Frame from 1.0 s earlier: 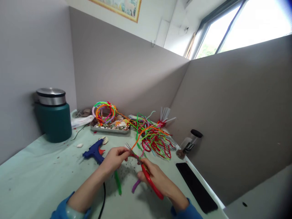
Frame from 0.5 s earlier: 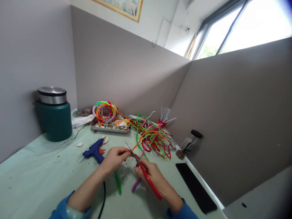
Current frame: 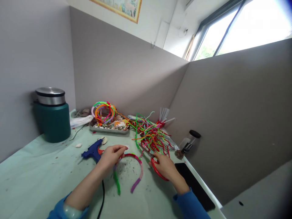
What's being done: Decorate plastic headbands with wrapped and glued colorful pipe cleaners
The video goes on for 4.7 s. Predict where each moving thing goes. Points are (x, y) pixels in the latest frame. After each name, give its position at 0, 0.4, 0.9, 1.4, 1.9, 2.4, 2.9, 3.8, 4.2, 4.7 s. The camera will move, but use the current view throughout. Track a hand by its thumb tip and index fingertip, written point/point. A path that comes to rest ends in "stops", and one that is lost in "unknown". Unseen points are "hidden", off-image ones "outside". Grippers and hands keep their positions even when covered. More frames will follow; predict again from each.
red-handled scissors: (156, 167) (158, 163) (159, 158) stops
small orange pipe cleaner piece: (126, 148) (127, 149) (127, 152) (127, 153) (127, 153) (131, 149) (130, 151) (129, 152) stops
left hand: (128, 148)/(128, 150) (129, 151)/(127, 152) (125, 154)/(128, 156) (125, 155)/(126, 156) (124, 153)/(126, 155) (133, 151)/(132, 155) (130, 153)/(127, 158) (132, 153)/(129, 158) (127, 154)/(126, 160) (128, 154)/(128, 157)
right hand: (151, 161)/(153, 157) (146, 146)/(145, 147) (130, 154)/(129, 156) (131, 154)/(130, 156) (131, 154)/(130, 157) (132, 148)/(130, 150) (133, 151)/(130, 151) (133, 151)/(130, 151) (132, 154)/(129, 154) (133, 154)/(131, 157)

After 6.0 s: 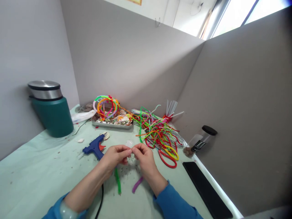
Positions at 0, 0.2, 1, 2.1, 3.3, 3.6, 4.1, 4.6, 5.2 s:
left hand: (134, 151)/(131, 153) (133, 150)/(130, 153) (129, 152)/(130, 155) (128, 151)/(128, 155) (131, 149)/(131, 153) (131, 148)/(130, 150) (133, 148)/(132, 147) (135, 151)/(133, 152) (132, 148)/(131, 151)

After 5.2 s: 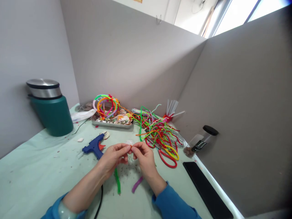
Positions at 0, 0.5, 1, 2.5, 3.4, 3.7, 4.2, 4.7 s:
blue hot glue gun: (94, 145) (94, 145) (94, 145) (94, 145) (100, 140) (107, 137) (107, 142) (106, 143)
small orange pipe cleaner piece: (131, 146) (131, 159) (130, 151) (118, 142) (78, 132) (85, 135) (93, 136) (95, 136)
left hand: (132, 147)/(131, 151) (133, 160)/(129, 163) (131, 152)/(129, 156) (120, 142)/(118, 144) (80, 130)/(80, 133) (88, 133)/(87, 135) (94, 136)/(95, 137) (96, 136)/(96, 137)
right hand: (133, 148)/(133, 148) (131, 160)/(133, 159) (132, 153)/(129, 150) (136, 148)/(133, 145) (105, 147)/(106, 136) (112, 145)/(110, 142) (106, 150)/(106, 149) (105, 151)/(106, 150)

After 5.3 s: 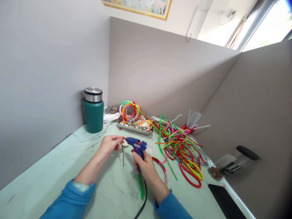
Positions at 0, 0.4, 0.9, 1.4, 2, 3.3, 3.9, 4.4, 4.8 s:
blue hot glue gun: (137, 146) (137, 145) (138, 146) (120, 155) (122, 150) stops
multicolored wrapped headband: (154, 159) (154, 159) (154, 159) (154, 159) (151, 158) (158, 156) (161, 152) (158, 143) (157, 142)
small orange pipe cleaner piece: (124, 138) (124, 139) (124, 138) (116, 129) (140, 149) (145, 155) hidden hidden hidden
left hand: (126, 138)/(124, 139) (126, 139)/(124, 140) (126, 138)/(123, 139) (117, 130)/(116, 131) (140, 149)/(140, 150) (143, 155)/(144, 155) (149, 155)/(148, 147) (142, 146)/(143, 142) (142, 146)/(143, 142)
right hand: (133, 153)/(132, 153) (134, 152)/(133, 153) (135, 152)/(133, 153) (122, 164)/(125, 159) (156, 158)/(156, 156) (157, 157)/(157, 157) (161, 154)/(159, 154) (157, 156)/(160, 147) (162, 154)/(161, 149)

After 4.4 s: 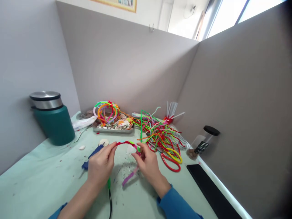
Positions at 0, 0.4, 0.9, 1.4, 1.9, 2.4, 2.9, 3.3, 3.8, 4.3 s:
left hand: (116, 148)/(117, 143) (115, 148)/(118, 143) (119, 144)/(117, 139) (119, 146)/(120, 146) (122, 149)/(125, 146) (125, 151)/(123, 143) (118, 151)/(120, 146) (121, 149)/(122, 146) (123, 147)/(123, 151) (124, 149)/(124, 148)
right hand: (134, 153)/(137, 144) (138, 151)/(137, 146) (144, 148)/(143, 143) (144, 148)/(145, 144) (145, 148)/(145, 144) (146, 147)/(146, 143) (142, 150)/(143, 145) (144, 149)/(144, 145) stops

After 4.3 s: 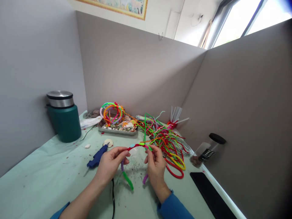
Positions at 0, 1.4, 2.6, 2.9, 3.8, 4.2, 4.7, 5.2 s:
multicolored wrapped headband: (137, 145) (136, 143) (135, 138) (133, 137) (135, 138) (133, 133) (137, 126) (135, 136)
left hand: (129, 150)/(129, 149) (124, 152)/(125, 150) (123, 150)/(123, 150) (121, 150)/(122, 151) (120, 149)/(121, 150) (122, 147)/(122, 150) (130, 154)/(129, 158) (125, 149)/(125, 146)
right hand: (149, 151)/(150, 147) (147, 152)/(148, 148) (144, 151)/(142, 152) (141, 155)/(140, 153) (141, 155)/(141, 156) (141, 152)/(140, 156) (141, 152)/(141, 153) (140, 154)/(139, 155)

